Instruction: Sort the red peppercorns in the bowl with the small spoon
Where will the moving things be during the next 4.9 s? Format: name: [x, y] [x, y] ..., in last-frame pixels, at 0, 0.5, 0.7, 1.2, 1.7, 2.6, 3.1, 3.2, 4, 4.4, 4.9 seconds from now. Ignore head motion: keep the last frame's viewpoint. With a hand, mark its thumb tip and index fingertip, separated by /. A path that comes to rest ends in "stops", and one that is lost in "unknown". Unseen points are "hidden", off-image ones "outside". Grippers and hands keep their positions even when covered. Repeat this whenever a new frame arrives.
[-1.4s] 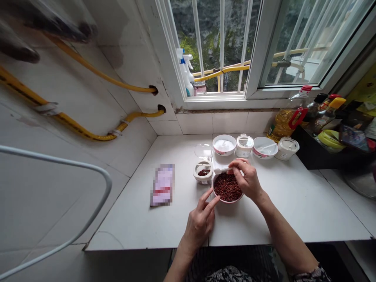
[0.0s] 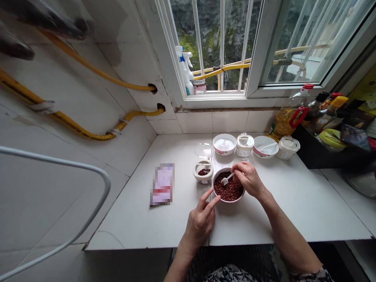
small white plastic spoon: [228, 178] [228, 178] [227, 179] [227, 177] [217, 164] [225, 179] [225, 180] [225, 181] [222, 182] [225, 178] [213, 166]
right hand: [235, 169]/[231, 175] [235, 169]/[232, 174] [234, 170]/[231, 175] [236, 168]/[233, 172] [230, 162]/[226, 164] [233, 172]/[229, 177] [232, 171]/[229, 177] [231, 172]/[229, 178] [230, 173]/[227, 178] [233, 169]/[231, 174] [225, 165]/[221, 166]

